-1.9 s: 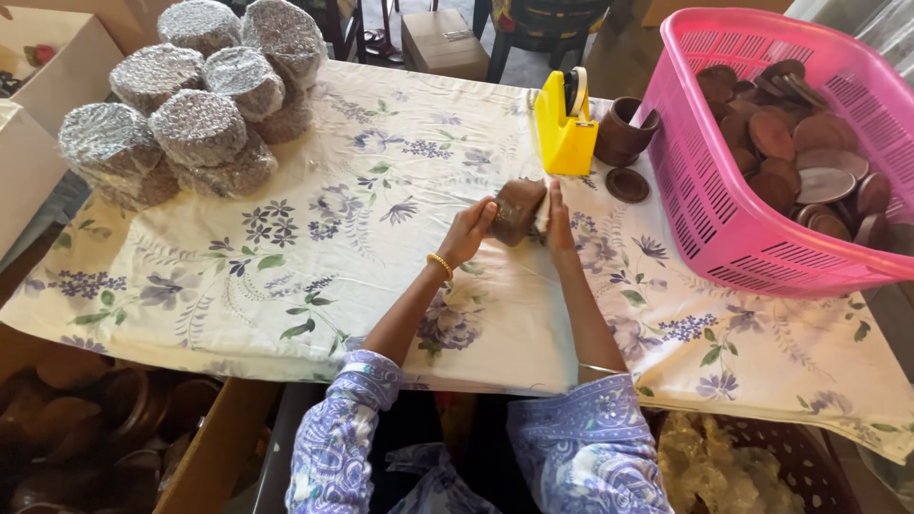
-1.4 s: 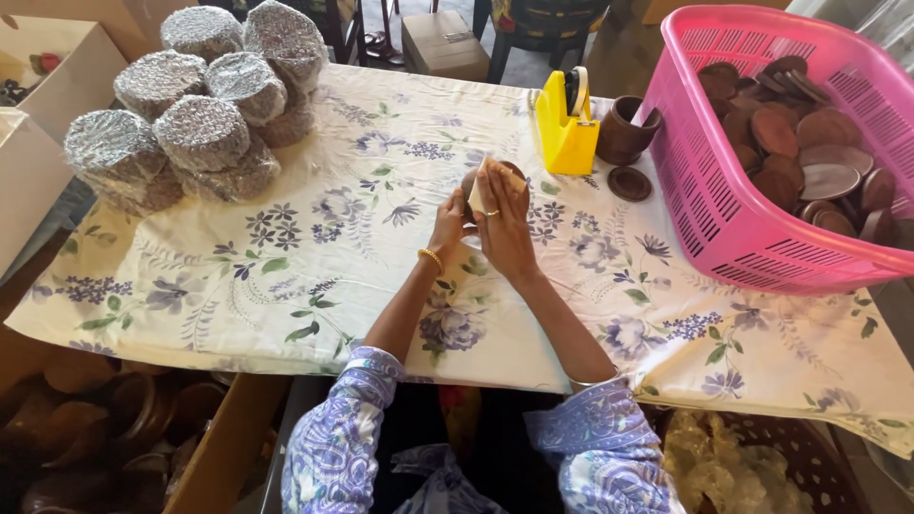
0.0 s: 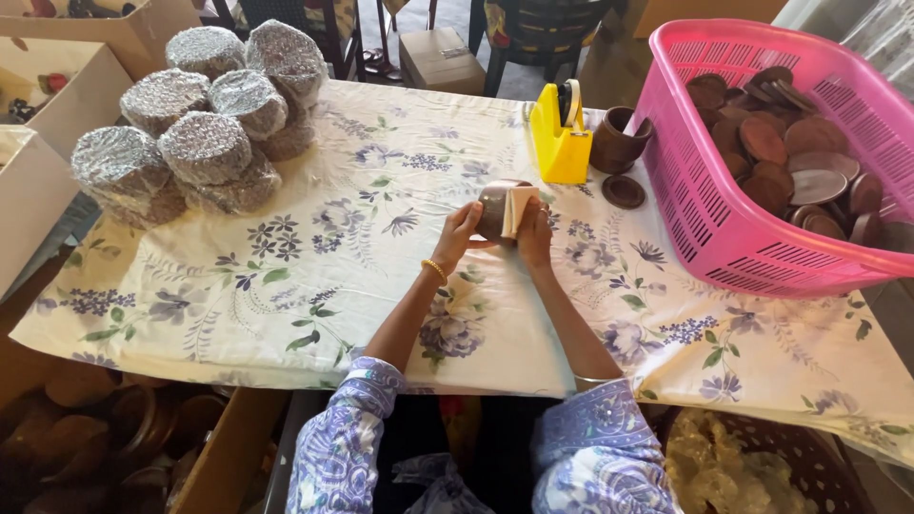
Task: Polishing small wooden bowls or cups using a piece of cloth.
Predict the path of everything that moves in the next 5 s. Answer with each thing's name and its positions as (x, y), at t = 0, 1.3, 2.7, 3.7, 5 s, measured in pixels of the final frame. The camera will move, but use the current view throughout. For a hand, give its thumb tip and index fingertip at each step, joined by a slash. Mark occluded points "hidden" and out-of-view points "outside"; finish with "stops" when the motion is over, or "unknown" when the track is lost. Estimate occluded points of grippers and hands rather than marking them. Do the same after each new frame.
folded beige polishing cloth: (517, 210) (520, 199) (486, 207) hidden (504, 193)
left hand: (479, 203)/(494, 207) (474, 201)/(490, 201) (465, 201)/(480, 198) (460, 202)/(475, 204) (475, 231)/(484, 224)
right hand: (534, 200)/(525, 199) (519, 197)/(523, 171) (486, 214)/(499, 180) (475, 219)/(469, 190) (511, 192)/(508, 171)

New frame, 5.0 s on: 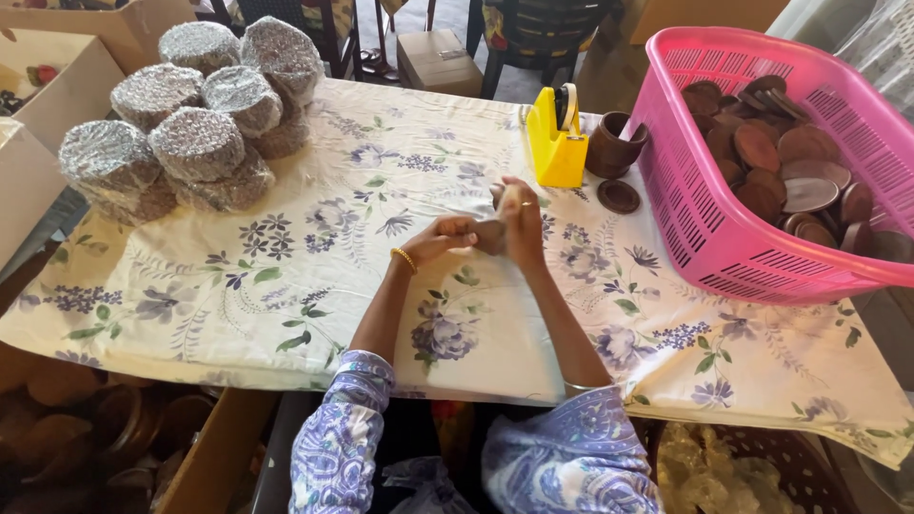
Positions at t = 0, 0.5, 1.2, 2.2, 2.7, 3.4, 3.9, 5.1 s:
dark wooden cup: (491, 231) (482, 230) (493, 239) (489, 201) (498, 204) (475, 210) (495, 221) (477, 225)
folded beige polishing cloth: (501, 197) (495, 218) (515, 213) (499, 246) (515, 233) (516, 201) (522, 231) hidden
left hand: (473, 235)/(481, 228) (479, 227)/(488, 223) (470, 211)/(487, 222) (484, 219)/(482, 214) (478, 217)/(485, 207) (485, 230)/(476, 219) (501, 247)/(474, 248) (481, 245)/(483, 242)
right hand: (508, 197)/(506, 176) (497, 212)/(498, 187) (522, 203)/(506, 193) (516, 212)/(493, 207) (533, 208)/(512, 199) (512, 198)/(505, 184) (535, 200)/(511, 201) (483, 211)/(478, 211)

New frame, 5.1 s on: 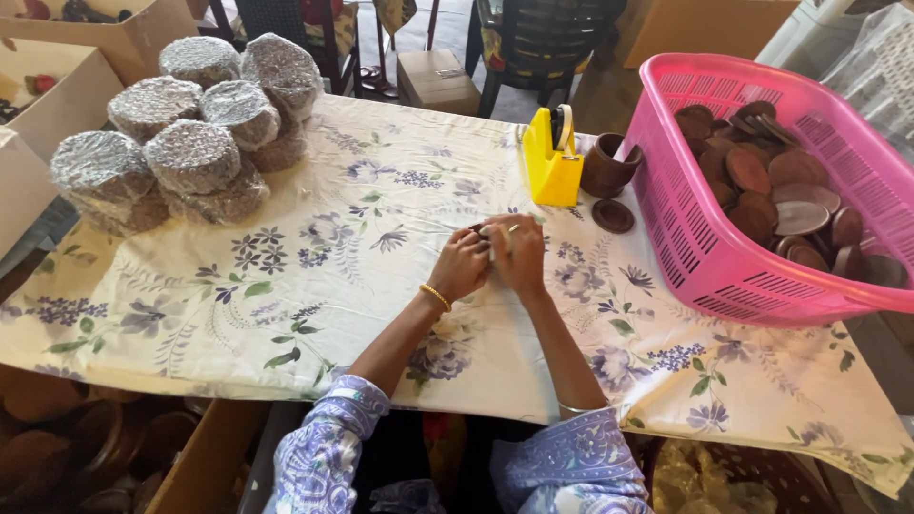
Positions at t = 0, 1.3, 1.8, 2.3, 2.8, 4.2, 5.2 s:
dark wooden cup: (486, 240) (515, 241) (509, 241) (483, 251) (496, 250) (497, 248) (494, 260)
folded beige polishing cloth: hidden (533, 222) (541, 233) (529, 225) (513, 215) (529, 224) (526, 209)
left hand: (488, 259)/(491, 256) (515, 267)/(497, 262) (503, 270)/(485, 208) (506, 269)/(476, 244) (511, 269)/(491, 243) (511, 264)/(487, 234) (499, 270)/(493, 270)
right hand: (494, 227)/(488, 226) (543, 212)/(522, 210) (542, 213)/(519, 217) (504, 226)/(497, 217) (508, 219)/(507, 210) (520, 215)/(516, 218) (493, 231)/(492, 220)

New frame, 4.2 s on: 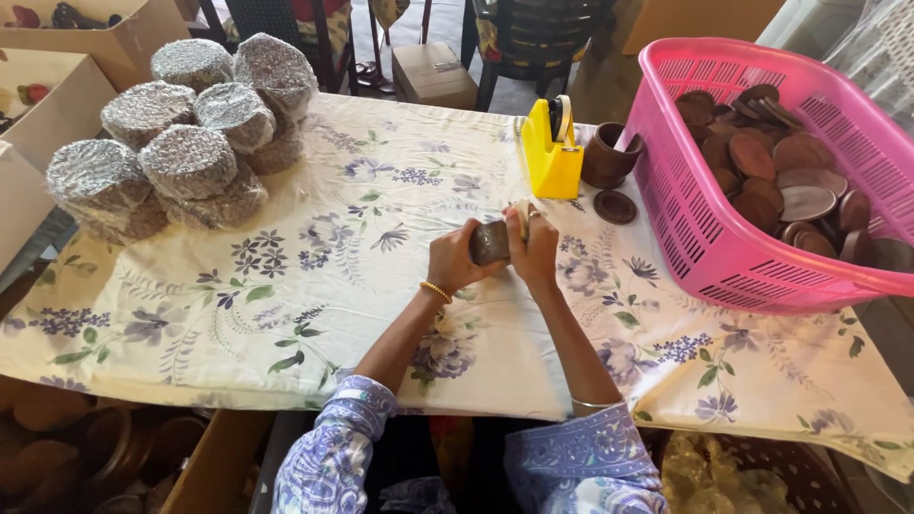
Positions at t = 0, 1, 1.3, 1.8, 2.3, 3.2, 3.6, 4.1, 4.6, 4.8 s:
dark wooden cup: (491, 243) (490, 254) (512, 242) (487, 251) (485, 242) (469, 242) (479, 250) (499, 243) (485, 252) (507, 242)
folded beige polishing cloth: (521, 217) (518, 202) (519, 217) (495, 240) (524, 223) (482, 221) (483, 235) (543, 217) (534, 220) (531, 222)
left hand: (506, 258)/(480, 229) (495, 264)/(490, 264) (504, 266)/(500, 258) (489, 268)/(488, 267) (507, 266)/(476, 227) (479, 243)/(465, 235) (478, 248)/(474, 235) (504, 268)/(488, 235) (485, 263)/(483, 269) (505, 268)/(481, 269)
right hand: (511, 208)/(508, 211) (485, 227)/(484, 215) (536, 204)/(510, 212) (481, 230)/(493, 227) (514, 212)/(507, 225) (477, 228)/(485, 203) (486, 226)/(487, 211) (539, 203)/(524, 206) (483, 219)/(485, 214) (538, 204)/(513, 216)

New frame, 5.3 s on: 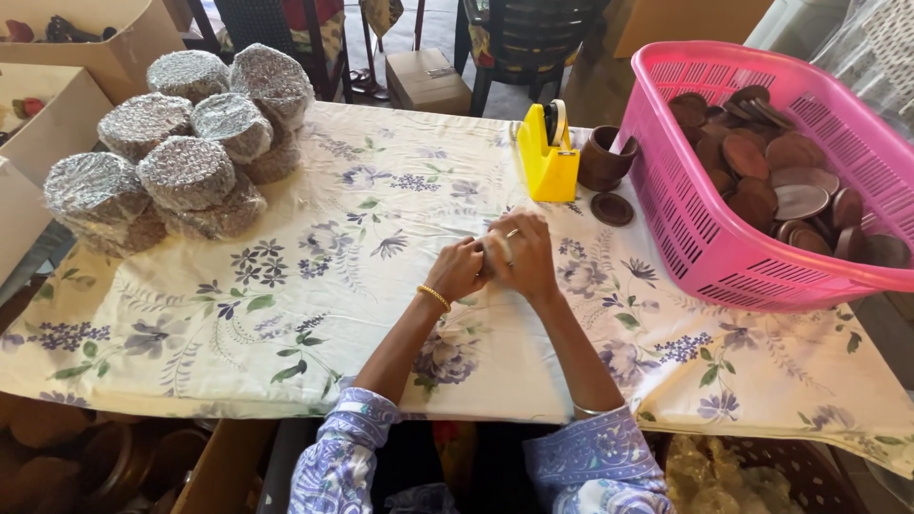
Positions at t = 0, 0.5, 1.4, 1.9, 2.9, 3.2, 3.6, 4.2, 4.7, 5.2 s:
dark wooden cup: (487, 257) (497, 249) (505, 250) (503, 228) (466, 225) (493, 249) (474, 235) (480, 234) (502, 248) (478, 228)
folded beige polishing cloth: (500, 246) (529, 227) (547, 224) (482, 209) (470, 229) (511, 209) (493, 214) (502, 224) (515, 228) (471, 234)
left hand: (498, 272)/(477, 271) (511, 275)/(488, 214) (516, 271)/(496, 239) (456, 225)/(471, 216) (439, 220)/(456, 214) (482, 237)/(488, 241) (452, 224)/(470, 220) (460, 227)/(475, 222) (496, 255)/(500, 250) (456, 230)/(470, 224)
right hand: (490, 239)/(493, 234) (534, 210)/(522, 227) (545, 212)/(551, 199) (464, 243)/(453, 227) (468, 241)/(469, 202) (522, 215)/(510, 198) (490, 235)/(501, 199) (509, 220)/(506, 192) (527, 207)/(508, 192) (474, 241)/(479, 206)

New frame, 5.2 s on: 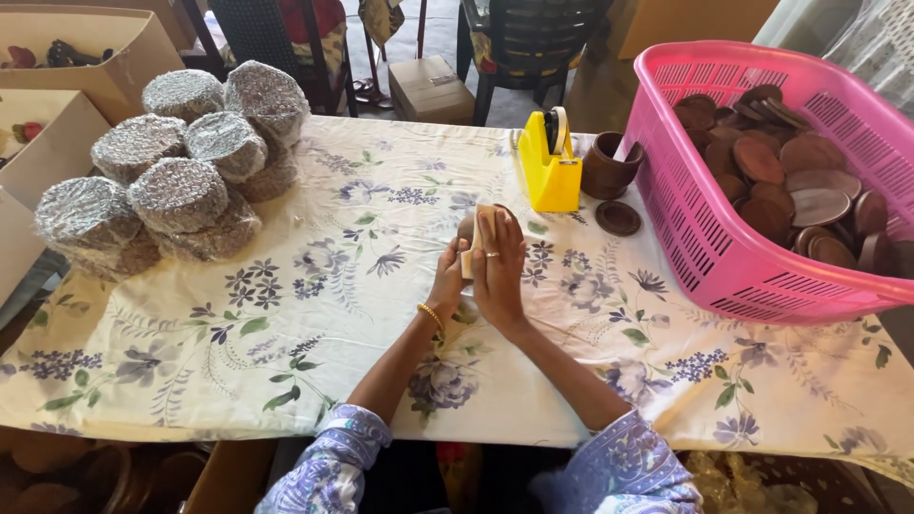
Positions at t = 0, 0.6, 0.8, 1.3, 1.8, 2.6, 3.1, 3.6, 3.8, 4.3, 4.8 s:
dark wooden cup: (483, 236) (507, 251) (512, 255) (496, 251) (489, 254) (470, 232) (489, 264) (467, 236) (477, 243) stops
folded beige polishing cloth: (476, 243) (534, 238) (544, 240) (529, 235) (520, 240) (492, 257) (517, 254) (471, 263) (500, 253) (486, 256) (482, 257)
left hand: (461, 238)/(475, 232) (485, 255)/(498, 241) (485, 252)/(494, 248) (495, 262)/(462, 213) (516, 286)/(448, 208) (474, 246)/(445, 209) (512, 300)/(490, 221) (454, 237)/(447, 214) (484, 259)/(446, 203) (470, 249)/(446, 204) (484, 253)/(466, 207)
right hand: (479, 250)/(483, 215) (546, 216)/(522, 216) (553, 215)/(530, 213) (541, 213)/(524, 231) (531, 217)/(516, 231) (495, 244)/(490, 252) (534, 222)/(510, 242) (475, 257)/(483, 252) (512, 239)/(495, 257) (495, 247)/(487, 249) (491, 247)/(487, 254)

